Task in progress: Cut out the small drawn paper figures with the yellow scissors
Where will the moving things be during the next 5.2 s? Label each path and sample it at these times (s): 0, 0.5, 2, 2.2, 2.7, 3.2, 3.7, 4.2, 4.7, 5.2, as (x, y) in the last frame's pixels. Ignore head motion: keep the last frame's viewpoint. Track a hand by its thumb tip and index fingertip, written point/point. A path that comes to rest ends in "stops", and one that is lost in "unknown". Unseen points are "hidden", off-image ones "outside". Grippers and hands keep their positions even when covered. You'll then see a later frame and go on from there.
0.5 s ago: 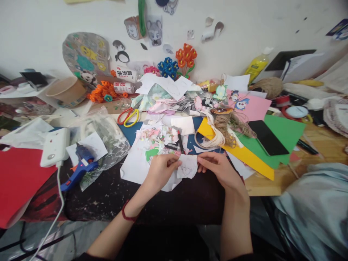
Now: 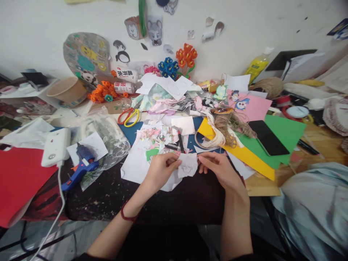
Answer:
small white paper with a drawn figure: (188, 165) (182, 161) (145, 181) (140, 179) (137, 176) (135, 177) (135, 178) (130, 176) (131, 181) (128, 180)
left hand: (182, 160)/(180, 165) (176, 158)/(175, 161) (125, 187)/(130, 184) (124, 181)/(126, 183) (121, 187)/(130, 177) (138, 193)/(134, 170) (141, 191)/(139, 169) (129, 188)/(127, 168) (136, 190)/(134, 170) (132, 187)/(133, 169)
right hand: (197, 158)/(195, 159) (186, 166)/(189, 163) (163, 175)/(162, 166) (160, 177)/(159, 168) (157, 177)/(153, 171) (142, 186)/(133, 176) (142, 185)/(134, 174) (135, 186)/(134, 173) (138, 188)/(125, 176) (138, 189)/(125, 176)

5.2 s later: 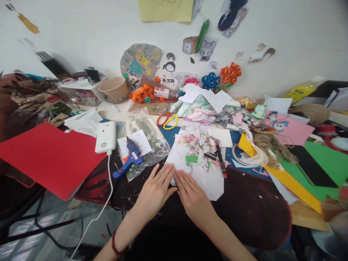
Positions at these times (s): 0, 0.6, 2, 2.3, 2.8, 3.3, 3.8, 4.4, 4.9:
small white paper with a drawn figure: (173, 180) hidden (184, 176) (198, 141) (211, 126) (205, 131) (203, 129) (214, 123) (221, 122)
left hand: (177, 187)/(178, 170) (178, 189)/(179, 170) (171, 183)/(179, 179) (187, 139)/(188, 140) (206, 122)/(203, 123) (205, 124)/(202, 124) (203, 123)/(199, 125) (179, 120)/(174, 114) (175, 114)/(167, 114)
right hand: (180, 190)/(174, 175) (179, 189)/(174, 176) (208, 183)/(199, 173) (215, 145)/(199, 141) (218, 127)/(213, 130) (212, 135)/(208, 135) (209, 136)/(208, 134) (220, 129)/(217, 127) (226, 130)/(221, 126)

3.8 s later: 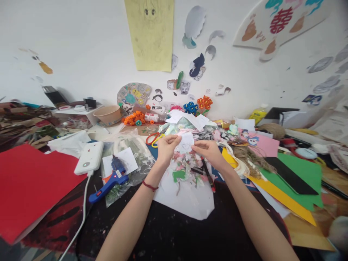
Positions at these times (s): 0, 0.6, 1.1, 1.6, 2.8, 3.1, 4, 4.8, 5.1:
small white paper with a drawn figure: (185, 142) (194, 136) (198, 133) (211, 127) (216, 134) (217, 134) (218, 132) stops
scissors with yellow and red handles: (158, 138) (163, 136) (159, 130) (178, 139) (186, 148) stops
left hand: (184, 135)/(182, 139) (167, 138)/(162, 133) (160, 130)/(154, 130) (185, 153)/(178, 135) (189, 158)/(185, 148) (192, 156)/(184, 150) (193, 155)/(181, 154) stops
right hand: (190, 147)/(191, 147) (199, 140)/(198, 140) (202, 139)/(200, 137) (212, 136)/(212, 132) (217, 141)/(215, 134) (217, 141)/(215, 133) (219, 139)/(217, 129) (218, 137)/(215, 131) (220, 136)/(216, 131)

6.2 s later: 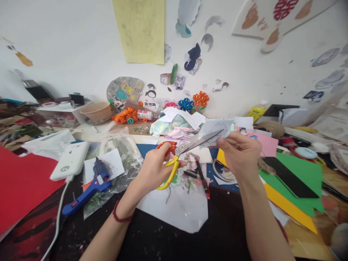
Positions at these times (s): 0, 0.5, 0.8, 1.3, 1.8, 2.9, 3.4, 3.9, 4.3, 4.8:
right hand: (217, 140)/(216, 132) (217, 140)/(216, 133) (217, 140)/(215, 133) (218, 139)/(217, 132) (219, 139)/(219, 131) (217, 139)/(217, 135) (215, 140)/(212, 135) (214, 140)/(211, 135) (213, 141)/(209, 134) (213, 140)/(209, 133)

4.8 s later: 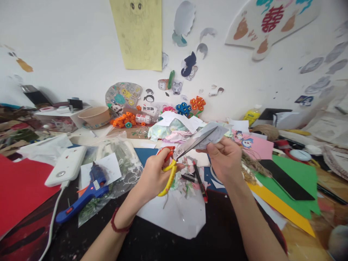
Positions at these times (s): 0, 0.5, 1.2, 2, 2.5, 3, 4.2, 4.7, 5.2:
small white paper with a drawn figure: (210, 135) (210, 135) (210, 135) (208, 135) (202, 137) stops
left hand: (181, 165)/(167, 166) (182, 166)/(170, 166) (181, 165)/(169, 166) (173, 168)/(168, 159) (174, 165)/(170, 158) (177, 163)/(169, 160) (172, 165)/(167, 156) (176, 161)/(165, 158) (177, 161)/(162, 160)
right hand: (208, 144)/(205, 137) (208, 144)/(205, 139) (208, 144)/(205, 138) (208, 144)/(206, 139) (202, 147)/(202, 142) (200, 148)/(199, 141) (203, 145)/(203, 138) stops

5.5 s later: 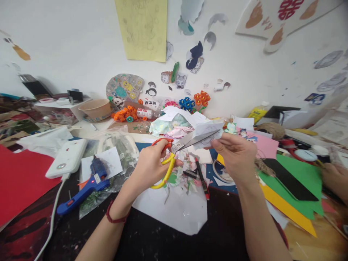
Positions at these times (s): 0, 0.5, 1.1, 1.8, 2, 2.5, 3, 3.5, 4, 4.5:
left hand: (180, 158)/(166, 155) (172, 161)/(170, 149) (180, 156)/(167, 152) (176, 156)/(163, 156) (177, 156)/(164, 155) (170, 162)/(168, 152) (180, 158)/(168, 155) (178, 158)/(168, 154) (183, 157)/(166, 155) (182, 158)/(165, 155)

